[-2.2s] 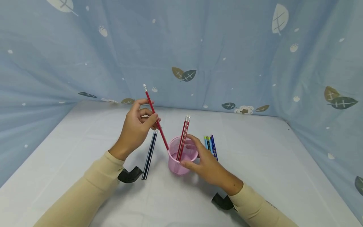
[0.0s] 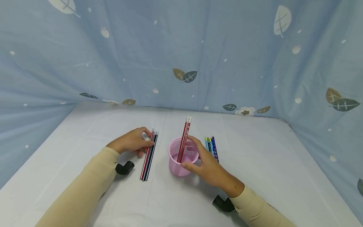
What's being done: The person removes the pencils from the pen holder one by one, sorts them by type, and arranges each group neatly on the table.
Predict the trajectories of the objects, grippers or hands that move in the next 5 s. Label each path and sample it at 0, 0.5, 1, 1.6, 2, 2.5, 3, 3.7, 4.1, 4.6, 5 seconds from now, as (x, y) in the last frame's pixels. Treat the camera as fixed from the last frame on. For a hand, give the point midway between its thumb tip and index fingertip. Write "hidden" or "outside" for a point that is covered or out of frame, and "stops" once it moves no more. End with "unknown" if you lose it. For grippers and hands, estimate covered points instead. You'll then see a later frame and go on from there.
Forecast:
red pencil with white eraser: (183, 140) (183, 140) (183, 140) (183, 140) (183, 140) (183, 140) (183, 141) (183, 141) (180, 138) (169, 121) (157, 121)
left hand: (150, 141) (150, 143) (156, 127) (179, 127) (182, 133) (183, 137) (185, 139) (184, 138) (183, 133) (168, 116) (154, 107)

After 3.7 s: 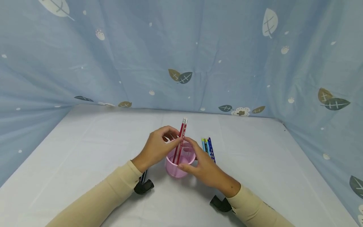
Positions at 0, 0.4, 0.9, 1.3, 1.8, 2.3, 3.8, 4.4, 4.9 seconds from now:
red pencil with white eraser: (179, 141) (176, 138) (164, 121) (152, 121) (148, 132) (144, 142) (140, 155) stops
left hand: (179, 138) (178, 134) (163, 116) (149, 108) (148, 117) (146, 129) (144, 144) (148, 136) (166, 133)

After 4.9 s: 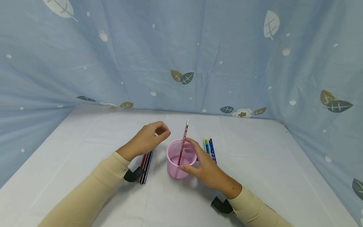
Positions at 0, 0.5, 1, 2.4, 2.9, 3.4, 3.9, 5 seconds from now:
red pencil with white pattern: (183, 143) (183, 143) (183, 142) (180, 140) (179, 139) (176, 134) (162, 119) (135, 141)
left hand: (168, 134) (180, 143) (181, 145) (180, 143) (179, 142) (177, 135) (162, 113) (134, 127)

